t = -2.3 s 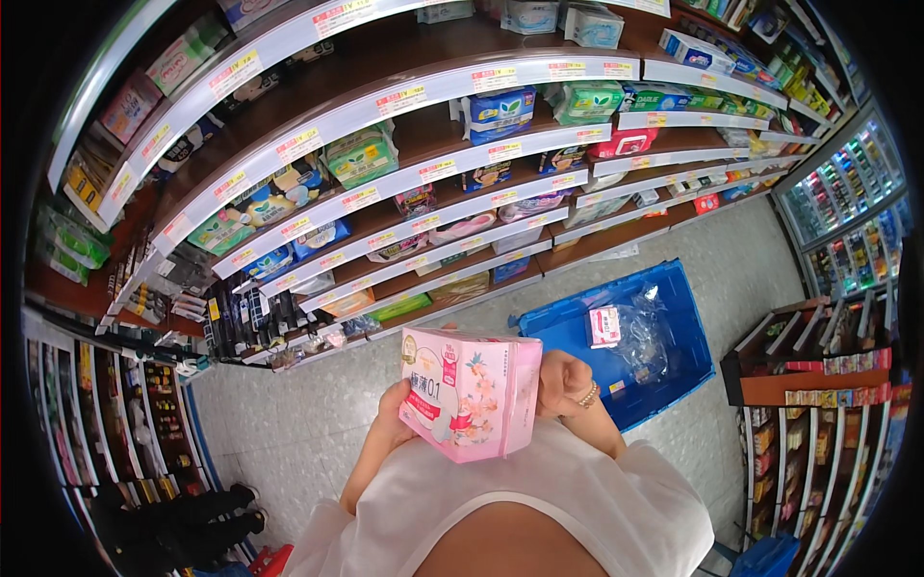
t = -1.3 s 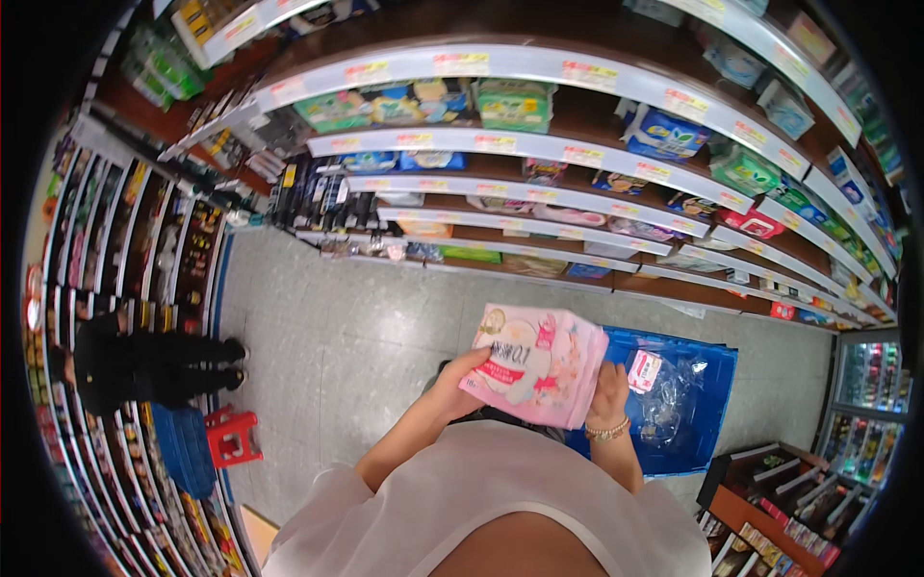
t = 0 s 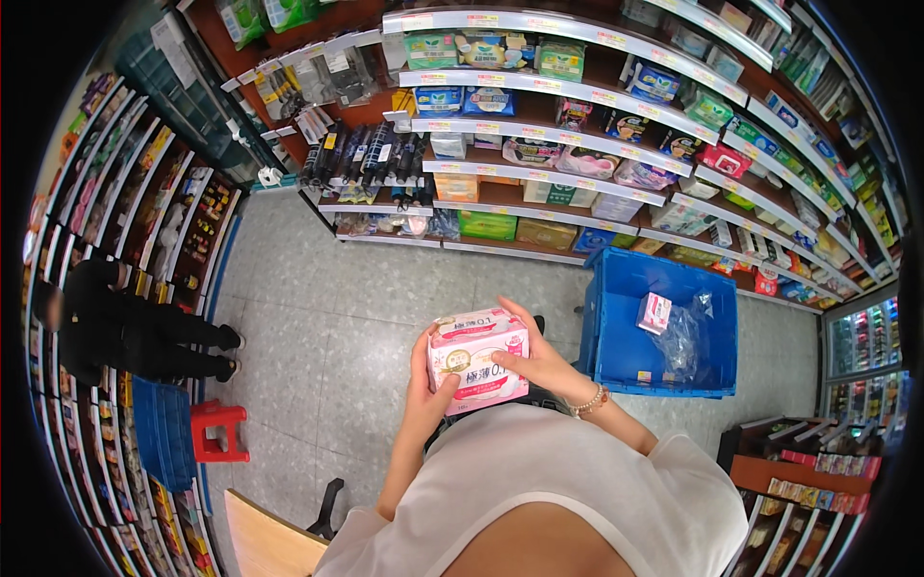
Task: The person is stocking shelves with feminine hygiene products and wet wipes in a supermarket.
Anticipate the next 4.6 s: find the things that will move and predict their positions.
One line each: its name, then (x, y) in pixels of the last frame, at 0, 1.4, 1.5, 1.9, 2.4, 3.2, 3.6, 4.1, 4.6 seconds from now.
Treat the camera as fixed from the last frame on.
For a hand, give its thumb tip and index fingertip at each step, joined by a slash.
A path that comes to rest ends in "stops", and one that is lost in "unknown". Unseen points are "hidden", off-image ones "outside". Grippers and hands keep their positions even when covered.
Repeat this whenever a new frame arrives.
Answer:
pink sanitary pad pack: (478, 359) (472, 364) (472, 364) (472, 365) (470, 365) (470, 366) (466, 363) (468, 351) (475, 306)
left hand: (460, 377)/(432, 327) (455, 374)/(442, 326) (455, 375)/(441, 326) (452, 376)/(438, 328) (453, 375)/(438, 329) (453, 374)/(439, 327) (449, 370)/(433, 326) (452, 356)/(437, 314) (469, 317)/(454, 268)
right hand: (497, 355)/(501, 303) (495, 367)/(503, 327) unknown

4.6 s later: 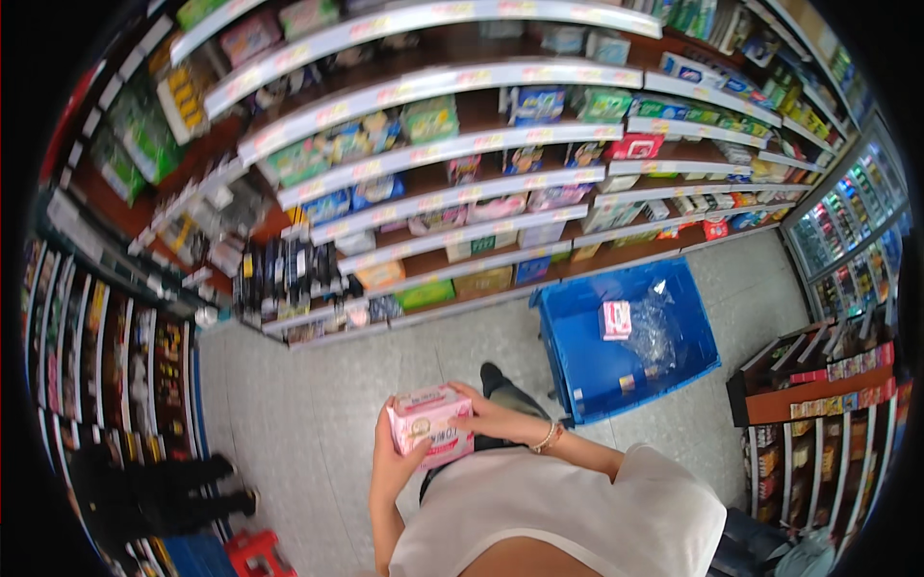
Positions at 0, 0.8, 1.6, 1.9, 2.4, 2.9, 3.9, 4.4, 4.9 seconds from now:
pink sanitary pad pack: (430, 426) (464, 208) (481, 198) (481, 198) (488, 169) (483, 34) (457, 42) (446, 45) (431, 51)
left hand: (427, 441)/(397, 398) (452, 236)/(416, 188) (475, 243)/(443, 189) (475, 241)/(442, 190) (462, 191)/(439, 158) (442, 48)/(430, 47) (434, 33)/(445, 55) (421, 32)/(426, 50) (372, 29)/(392, 38)
right hand: (452, 421)/(449, 385) (488, 242)/(495, 196) (501, 223)/(519, 184) (501, 223)/(514, 185) (536, 204)/(528, 182) (545, 231)/(530, 221) (554, 242)/(544, 234) (561, 247)/(550, 238) (558, 254)/(548, 246)

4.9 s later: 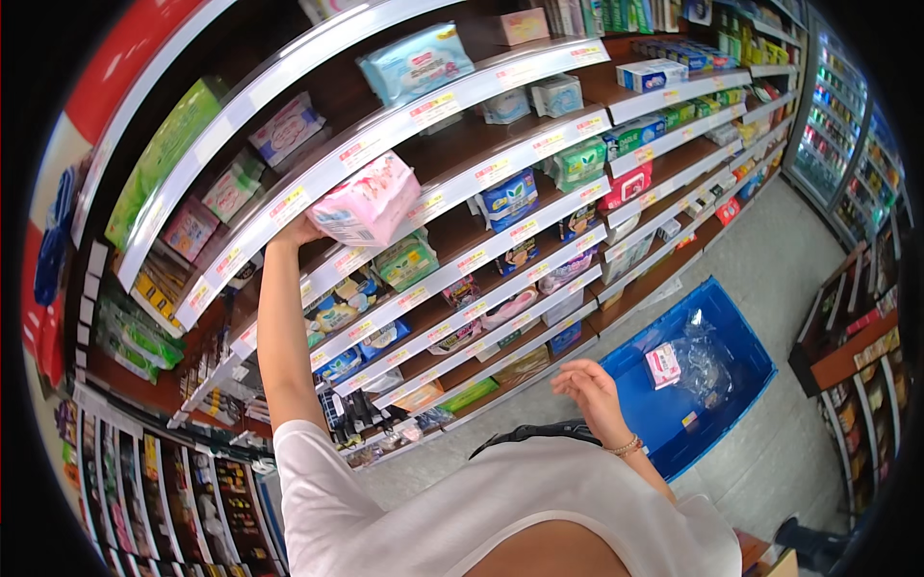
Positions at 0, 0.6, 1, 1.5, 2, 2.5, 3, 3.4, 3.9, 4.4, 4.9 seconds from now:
pink sanitary pad pack: (367, 202) (394, 157) (404, 150) (402, 146) (399, 135) (399, 135) (399, 135) (399, 135) (399, 135) (399, 135) hidden
pink sanitary pad pack: (663, 365) (663, 365) (663, 365) (663, 365) (663, 365) (663, 365) (660, 364) (657, 371) (667, 381) (553, 331) (369, 256)
left hand: (307, 179)/(332, 179) (346, 146)/(355, 141) (375, 149)/(364, 133) (371, 139)/(352, 125) (357, 153)/(344, 138) (489, 364)/(494, 355) (566, 409)/(575, 403) (563, 409)/(569, 404) (569, 393)/(574, 387) (559, 373)/(510, 317) (332, 264)/(336, 247)
right hand: (579, 374)/(566, 367) (583, 379)/(570, 373) (580, 383)/(569, 376) (570, 389)/(558, 381) (538, 393)/(529, 386) (605, 377)/(598, 372) (643, 379)/(665, 363) (647, 385)/(671, 361) (663, 389)/(683, 365) (579, 362)/(556, 336) (515, 349)/(495, 336)

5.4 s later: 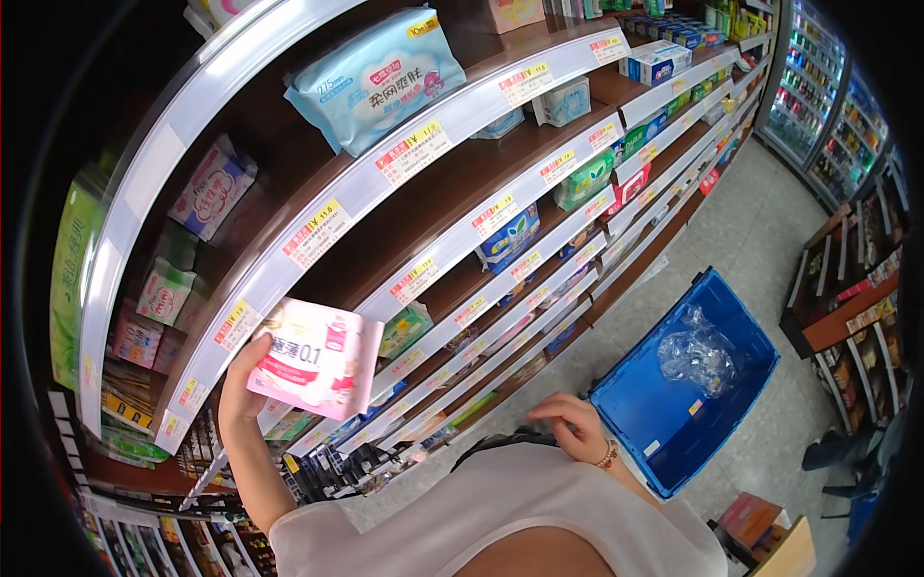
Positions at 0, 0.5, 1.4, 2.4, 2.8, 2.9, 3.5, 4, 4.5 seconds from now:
pink sanitary pad pack: (315, 358) (299, 356) (381, 210) (382, 200) (375, 197) (401, 207) (401, 207) (401, 207) hidden
left hand: (265, 339)/(278, 318) (237, 324)/(246, 304) (338, 228)/(319, 203) (330, 214)/(310, 192) (322, 228)/(300, 211) (322, 265)/(301, 245) (546, 459)/(545, 458) (561, 472)/(559, 473) (530, 475)/(518, 464)
right hand: (558, 420)/(537, 415) (563, 424)/(542, 424) (584, 434)/(569, 435) (590, 437)/(575, 440) (604, 439)/(592, 440) (613, 432)/(602, 429) (615, 449)/(619, 429) (618, 450)/(622, 428) (621, 452)/(627, 437)

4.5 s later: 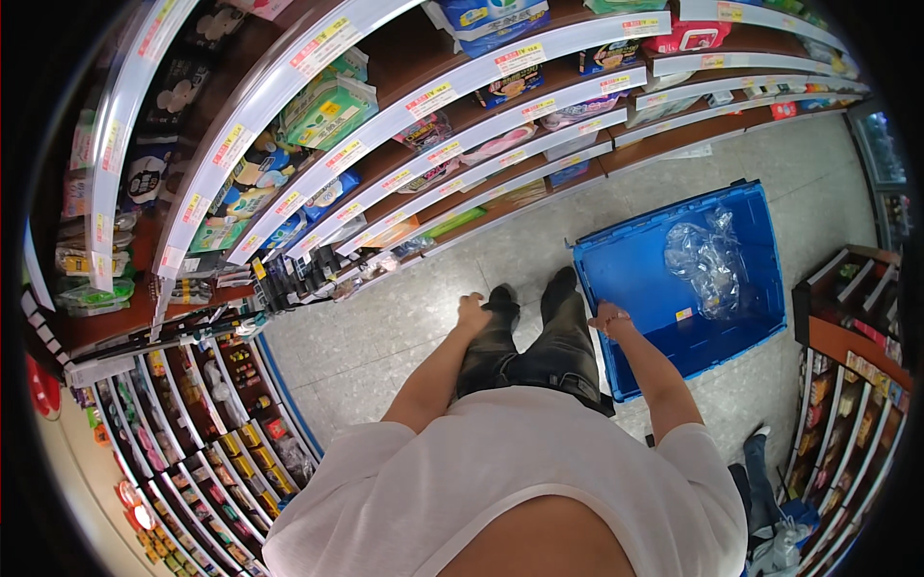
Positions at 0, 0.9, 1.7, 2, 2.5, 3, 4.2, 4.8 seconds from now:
blue plastic crate: (680, 288) (665, 313) stops
white and blue hygiene pack: hidden (354, 222) (451, 303) (507, 306) (643, 312) (591, 278) (610, 268) (610, 268)
left hand: (490, 313)/(480, 297) (353, 211)/(329, 207) (424, 282)/(441, 284) (480, 304)/(486, 293) (509, 324)/(518, 323) (484, 351)/(487, 352) (334, 216)/(319, 208) (338, 197)/(329, 191)
right hand: (591, 325)/(603, 311) (519, 349)/(519, 342) (458, 338)/(485, 298) (501, 327)/(554, 305) (649, 319)/(652, 326) (591, 283)/(610, 297) (506, 335)/(504, 326) (475, 339)/(472, 327)

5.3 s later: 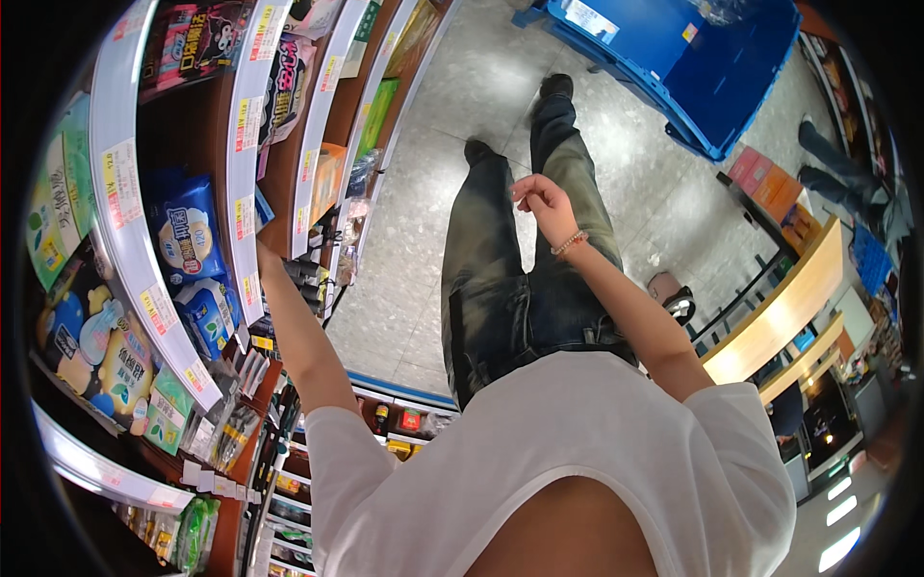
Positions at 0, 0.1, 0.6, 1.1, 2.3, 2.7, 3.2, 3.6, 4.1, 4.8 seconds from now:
white and blue hygiene pack: (261, 209) (271, 228) (466, 164) (634, 4) (589, 13) stops
white and blue hygiene pack: hidden hidden hidden hidden hidden hidden (225, 193) (228, 188) (283, 204) (423, 250)
left hand: (241, 238)/(237, 238) (244, 248)/(240, 247) (444, 195)/(436, 179) (600, 114)/(578, 95) (366, 241)/(362, 231) (268, 232)/(255, 230) (235, 206)/(219, 231) (228, 207)/(232, 220) (215, 229)/(225, 220) (449, 276)/(399, 259)
right hand: (529, 200)/(513, 191) (529, 195)/(513, 186) (532, 178)/(519, 101) (637, 54)/(653, 1) (614, 19)/(599, 6) (513, 176)/(499, 170) (532, 227)/(525, 222) (552, 245)/(543, 238) (552, 242)/(543, 236) (438, 302)/(456, 212)

